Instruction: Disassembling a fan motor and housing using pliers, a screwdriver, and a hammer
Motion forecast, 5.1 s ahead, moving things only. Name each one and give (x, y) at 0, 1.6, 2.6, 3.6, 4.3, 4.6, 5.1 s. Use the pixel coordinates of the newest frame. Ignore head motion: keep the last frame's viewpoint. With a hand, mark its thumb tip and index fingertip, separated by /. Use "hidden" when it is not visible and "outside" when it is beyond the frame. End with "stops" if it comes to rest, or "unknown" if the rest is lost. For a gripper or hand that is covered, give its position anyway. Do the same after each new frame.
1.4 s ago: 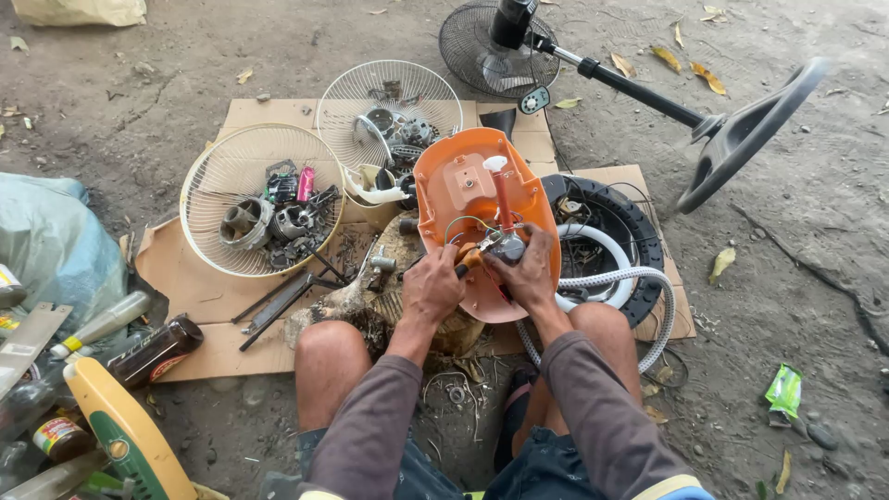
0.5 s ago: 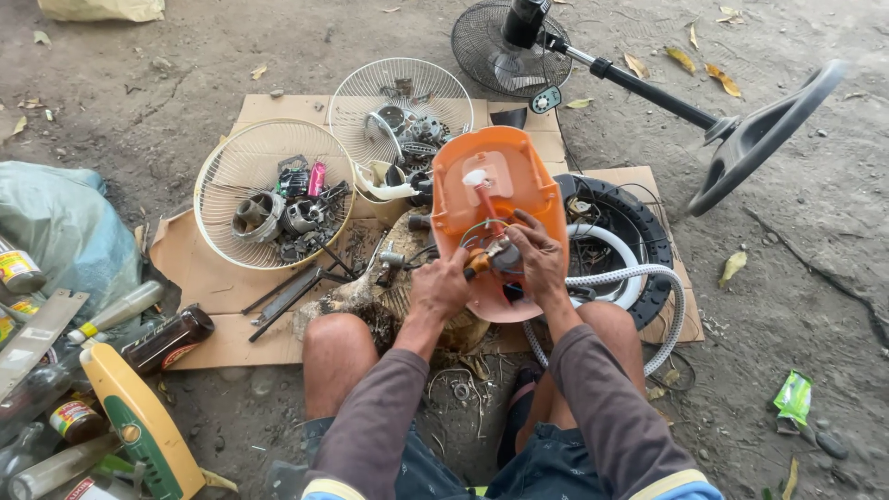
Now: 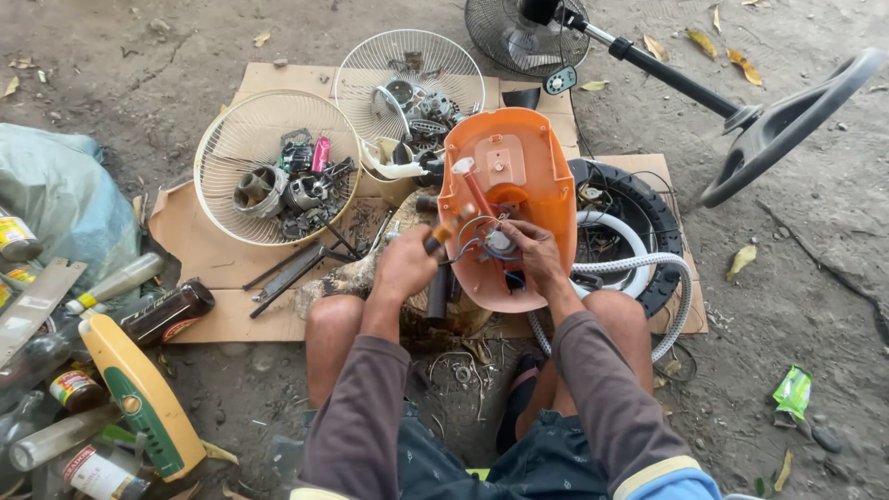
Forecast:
orange plastic appliance housing: (511, 206) (495, 212) (472, 225) (527, 169) (579, 146) (559, 154) (557, 165)
orange and black handled pliers: (443, 233) (378, 124) hidden (409, 213) (492, 215) (479, 209) (485, 214)
left hand: (441, 255)/(434, 245) (402, 132)/(408, 142) unknown
right hand: (504, 223)/(503, 222) (487, 272)/(501, 223) (494, 278)/(479, 237) (563, 203)/(612, 163) (657, 208)/(639, 199) (640, 198)/(629, 218) (644, 185)/(636, 182)

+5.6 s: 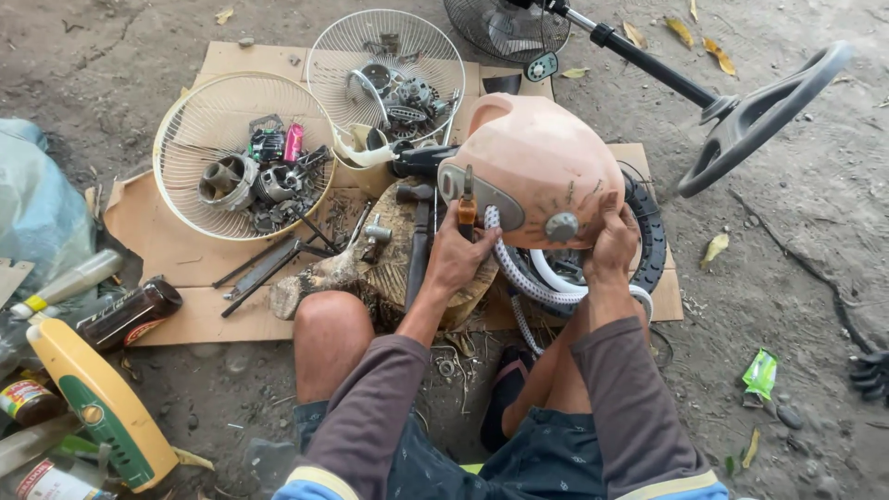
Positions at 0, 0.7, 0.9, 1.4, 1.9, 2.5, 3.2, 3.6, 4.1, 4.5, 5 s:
orange plastic appliance housing: (535, 174) (523, 176) (523, 169) (483, 182) (476, 183) (493, 189) (485, 187) (487, 187) (487, 184) (492, 190) (489, 191)
orange and black handled pliers: (467, 208) (436, 202) (423, 206) (425, 203) (428, 199) (459, 214) (425, 214) (485, 226) (475, 208) (469, 266) (484, 256)
left hand: (502, 226)/(481, 214) (454, 224)/(448, 216) (444, 221)/(437, 220) (447, 226)/(426, 220) (460, 223)/(441, 215) (467, 231)/(459, 215) (429, 247)/(428, 243) (477, 247)/(473, 240) (474, 235)/(466, 230) (443, 293)/(456, 289) (469, 291)/(481, 279)
right hand: (614, 189)/(603, 201) (568, 194)/(572, 216) (504, 240)/(520, 246) (487, 289)/(493, 285) (479, 294)/(476, 280) (504, 255)/(506, 255) (504, 243)/(513, 242) (506, 244)/(506, 243) (498, 260)/(502, 259) (509, 238)/(516, 240) (509, 238)/(511, 241)

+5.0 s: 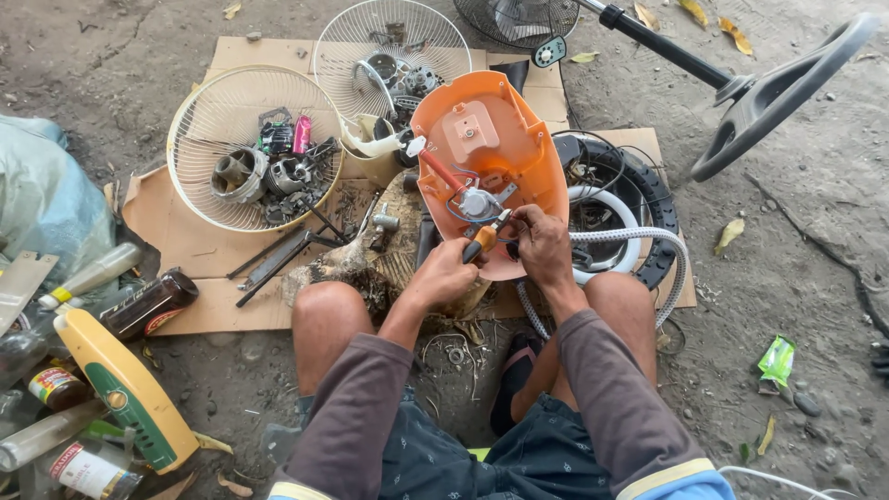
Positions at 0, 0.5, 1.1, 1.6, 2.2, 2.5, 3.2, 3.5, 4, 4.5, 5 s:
left hand: (471, 273)/(483, 261) (490, 255)/(476, 251) (467, 255)/(461, 241) (471, 271)/(456, 279) (478, 269)/(461, 261) (480, 273)/(470, 264) (475, 271)/(467, 268) (474, 275)/(477, 273) (468, 270)/(478, 265) (470, 269)/(478, 266) (480, 261)/(466, 250)

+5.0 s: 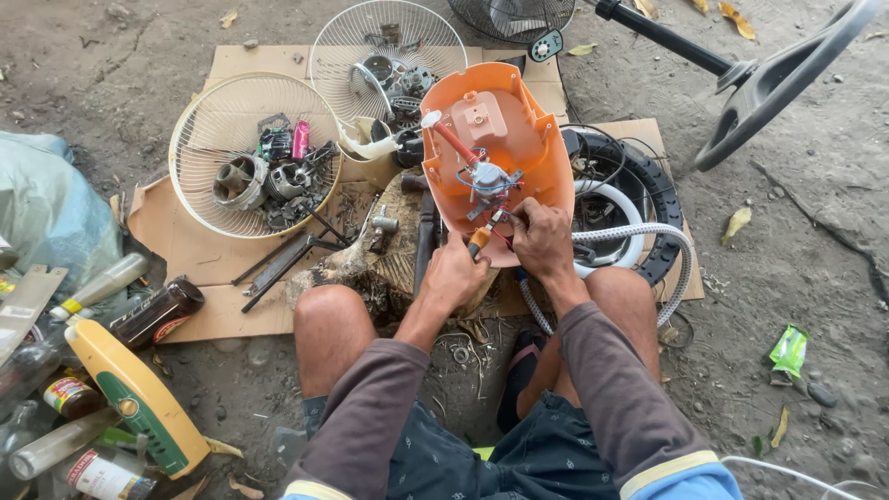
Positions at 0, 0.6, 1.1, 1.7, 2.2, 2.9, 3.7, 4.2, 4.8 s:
left hand: (483, 261)/(469, 250) (494, 255)/(479, 250) (467, 266)/(470, 259) (464, 264)/(471, 265) (464, 267)/(482, 264) (471, 263)/(482, 263) (485, 253)/(474, 257) (481, 254)/(471, 257) (478, 256)/(463, 246)

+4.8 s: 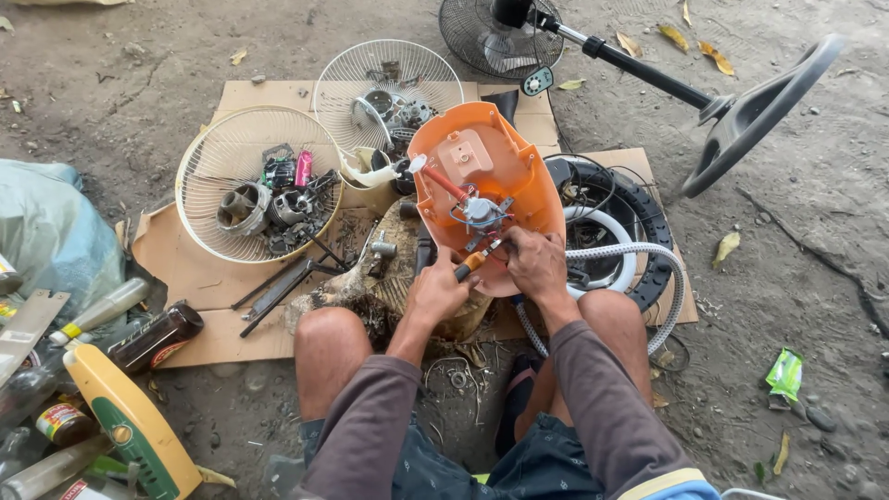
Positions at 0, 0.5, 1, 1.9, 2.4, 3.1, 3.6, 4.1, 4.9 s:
orange and black handled pliers: (474, 260) (465, 263) (461, 260) (454, 251) (456, 259) (456, 256) (465, 253) (465, 254) (469, 266)
left hand: (474, 280)/(460, 270) (463, 291)/(452, 289) (435, 291)/(449, 277) (434, 276)/(442, 268) (432, 286)/(444, 278) (432, 279)/(444, 275) (445, 274)/(445, 257) (457, 270)/(442, 258) (476, 286)/(464, 288)

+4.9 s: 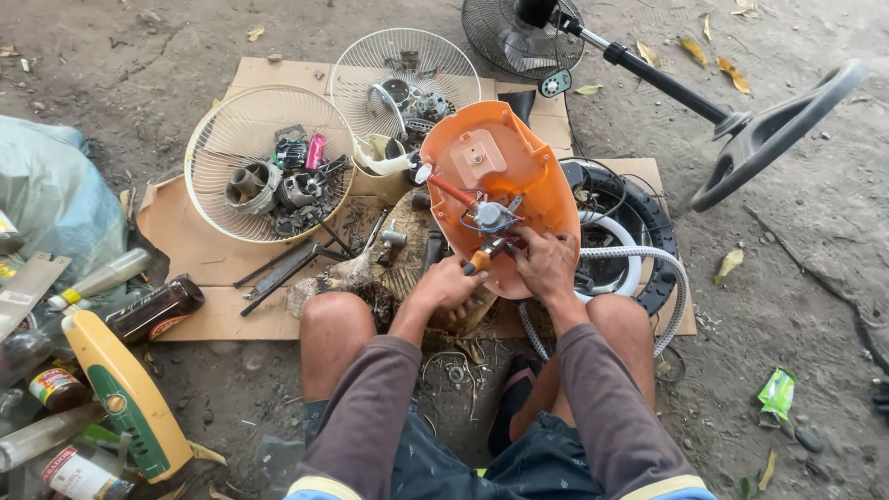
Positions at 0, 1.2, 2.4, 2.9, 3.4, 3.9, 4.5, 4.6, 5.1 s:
orange and black handled pliers: (479, 260) (478, 251) (435, 202) (461, 192) (482, 211) (475, 261) (490, 276) stops
left hand: (486, 280)/(472, 282) (460, 268)/(466, 266) (447, 243)/(453, 235) (476, 239)/(475, 223) (487, 256)/(490, 219) (457, 289)/(469, 284) (485, 296)/(484, 301) (485, 297)/(485, 300) (481, 288)/(463, 282)
right hand: (514, 247)/(514, 233) (515, 246)/(515, 223) (502, 265)/(504, 264) (513, 248)/(505, 254) (541, 230)/(529, 224) (520, 261)/(519, 259) (519, 266)/(526, 265) (519, 266)/(526, 265) (506, 277)/(518, 273)

